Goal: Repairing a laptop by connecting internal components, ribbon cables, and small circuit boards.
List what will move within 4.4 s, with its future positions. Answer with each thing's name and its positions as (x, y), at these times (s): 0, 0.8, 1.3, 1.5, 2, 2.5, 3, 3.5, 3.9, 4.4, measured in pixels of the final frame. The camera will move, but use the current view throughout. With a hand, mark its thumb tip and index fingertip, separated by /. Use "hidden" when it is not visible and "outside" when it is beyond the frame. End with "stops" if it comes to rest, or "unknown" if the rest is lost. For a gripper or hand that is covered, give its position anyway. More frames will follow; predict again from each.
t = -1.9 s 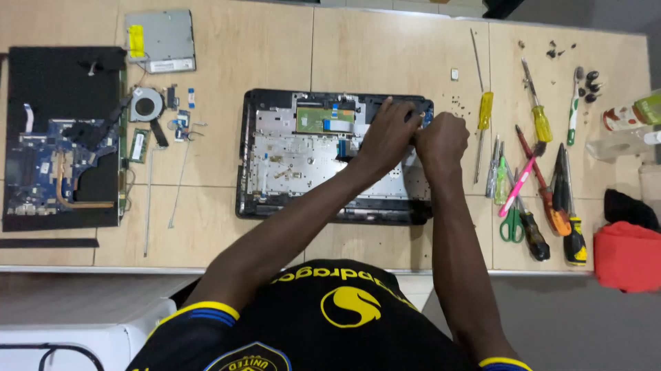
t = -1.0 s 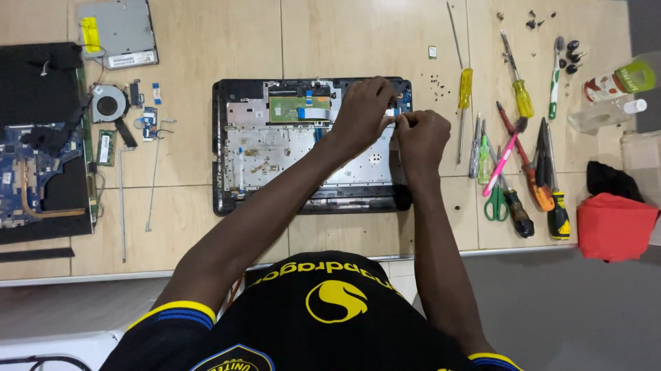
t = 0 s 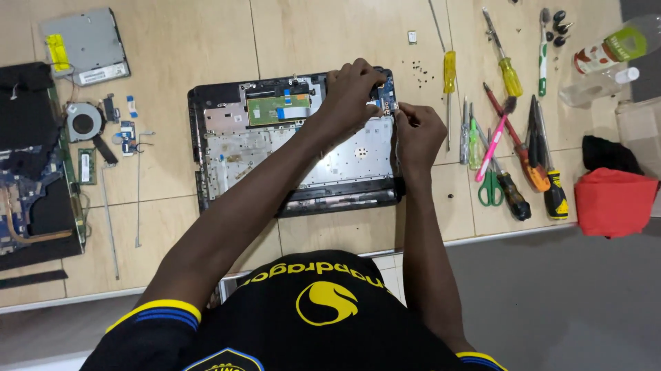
left hand: (381, 114)/(385, 81) (382, 76)/(384, 69) (385, 79)/(388, 77) (383, 80)/(386, 75) (383, 79)/(386, 78) (383, 80)/(384, 77) (383, 81)/(384, 82) (384, 84)/(386, 83) (392, 99)/(388, 78) (390, 101)/(387, 78)

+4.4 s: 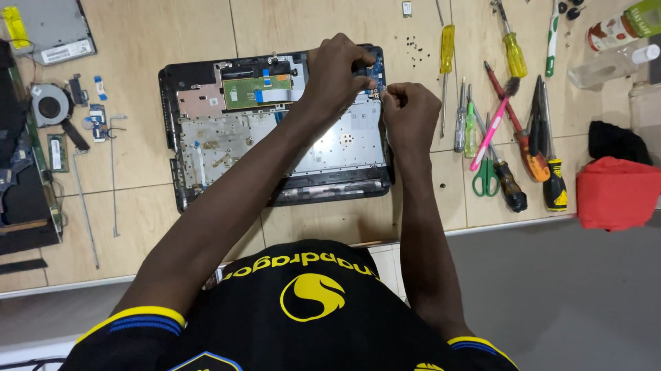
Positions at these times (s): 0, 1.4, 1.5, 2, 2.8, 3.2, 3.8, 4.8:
small blue USB circuit board: (377, 76) (376, 79) (376, 76) (375, 75) (364, 71) (374, 76) (372, 77) (373, 71)
long white ribbon cable with blue ends: (289, 95) (316, 95) (315, 93) (314, 92) (339, 98) (284, 97) (286, 96) (292, 95)
left hand: (379, 85)/(377, 60) (365, 103)/(363, 90) (363, 100)/(365, 88) (369, 97)/(368, 88) (357, 81)/(354, 82) (369, 81)/(364, 91) (366, 80)/(360, 81) (367, 88)/(364, 97)
right hand: (382, 92)/(384, 91) (387, 85)/(383, 80) (389, 86)/(385, 78) (388, 88)/(384, 78) (379, 112)/(393, 100) (386, 102)/(394, 85) (382, 90)/(384, 80) (366, 85)/(371, 84)

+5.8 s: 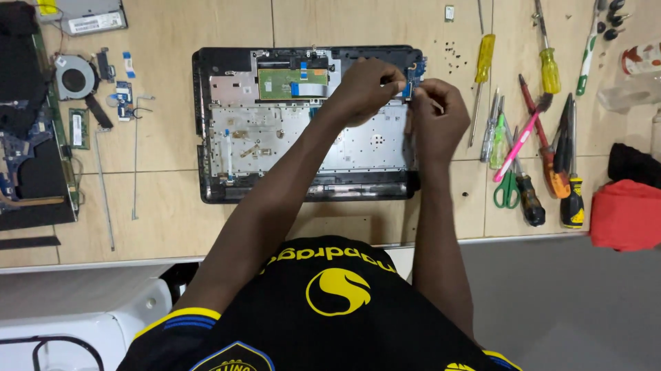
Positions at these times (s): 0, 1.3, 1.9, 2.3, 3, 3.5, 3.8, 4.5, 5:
small blue USB circuit board: (414, 78) (317, 61) (398, 79) (426, 76) (424, 79) (423, 79) (421, 80) (359, 70) (162, 32)
long white ribbon cable with blue ends: (323, 91) (327, 90) (327, 90) (327, 90) (332, 90) (331, 90) (328, 90) (341, 94) (351, 97)
left hand: (409, 83)/(401, 96) (306, 66)/(311, 68) (380, 86)/(386, 73) (414, 87)/(414, 75) (403, 92)/(397, 79) (401, 92)/(395, 84) (397, 91)/(394, 84) (356, 76)/(355, 69) (179, 106)/(170, 89)
right hand: (420, 94)/(419, 86) (306, 88)/(328, 28) (390, 102)/(415, 55) (421, 98)/(432, 77) (418, 99)/(429, 82) (417, 96)/(426, 82) (419, 96)/(425, 82) (358, 91)/(365, 52) (178, 47)/(161, 2)

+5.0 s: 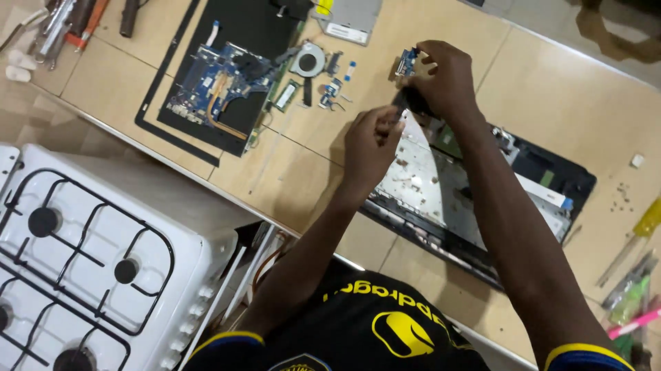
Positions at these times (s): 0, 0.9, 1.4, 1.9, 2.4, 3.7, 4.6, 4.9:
small blue USB circuit board: (406, 64) (391, 36) stops
black keyboard ribbon cable with blue tip: (478, 186) (478, 186) (478, 186) (478, 186) (478, 186) (481, 193) (471, 206) (472, 206)
left hand: (401, 124)/(396, 108) (417, 130)/(406, 92) (448, 237)/(480, 232) (483, 278)/(507, 268) (490, 285)/(513, 280) (491, 217)/(511, 187) (477, 211)/(484, 209) (473, 210)/(483, 207)
right hand: (405, 78)/(418, 44) (428, 104)/(426, 126) (433, 239)/(442, 227) (464, 274)/(457, 267) (469, 275)/(467, 271) (504, 214)/(521, 198) (514, 209)/(520, 200) (518, 208)/(521, 199)

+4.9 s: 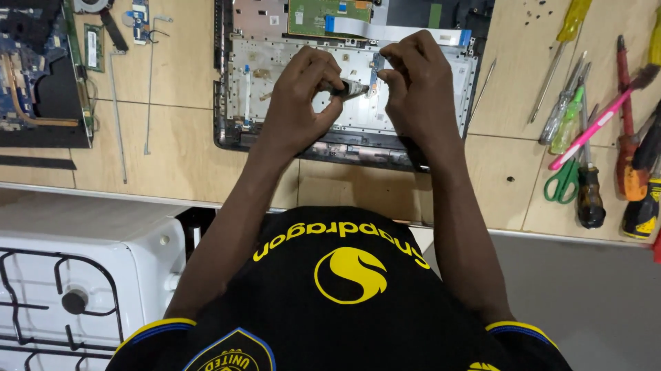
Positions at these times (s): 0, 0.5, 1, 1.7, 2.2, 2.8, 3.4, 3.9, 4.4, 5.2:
thin metal pry tool: (483, 90) (487, 89) (490, 89) (516, 76) (402, 68) (407, 41) (404, 32) (406, 36) (396, 35) (395, 43)
black keyboard ribbon cable with blue tip: (348, 89) (351, 82) (350, 86) (368, 89) (367, 86) (366, 96) (367, 95) (381, 80) (378, 77) (377, 69)
left hand: (335, 94)/(340, 85) (389, 92)/(375, 55) (381, 105)/(374, 66) (374, 94)/(365, 62) (371, 67)/(361, 55) (363, 62)/(366, 56) (360, 64)/(363, 61) (360, 64)/(362, 62) (361, 67)/(365, 56) (361, 79)/(361, 75)
right hand: (388, 67)/(384, 54) (393, 63)/(397, 57) (482, 103)/(487, 104) (511, 97)/(520, 102) (414, 88)/(405, 70) (420, 50)/(418, 37) (420, 31)/(407, 43) (382, 31)/(379, 43) (376, 39)/(377, 58) (383, 56)/(371, 61)

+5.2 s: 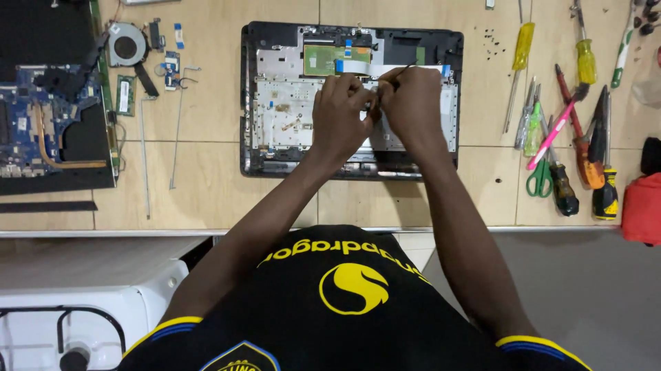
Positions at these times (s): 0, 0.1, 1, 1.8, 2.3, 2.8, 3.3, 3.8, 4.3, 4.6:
thin metal pry tool: (398, 74) (387, 79) (397, 64) (399, 72) (392, 69) (390, 77) (383, 80) (427, 68) (398, 82) (397, 74)
left hand: (369, 106)/(370, 101) (360, 115)/(371, 100) (373, 103)/(373, 102) (374, 98)/(369, 101) stops
right hand: (387, 85)/(377, 90) (386, 86)/(376, 91) (385, 80)/(383, 94) (384, 83)/(383, 83) (381, 86)/(377, 83) (379, 87)/(377, 84) (378, 89)/(374, 93) (389, 84)/(389, 81) (384, 85)/(381, 86) (384, 85)/(381, 88)

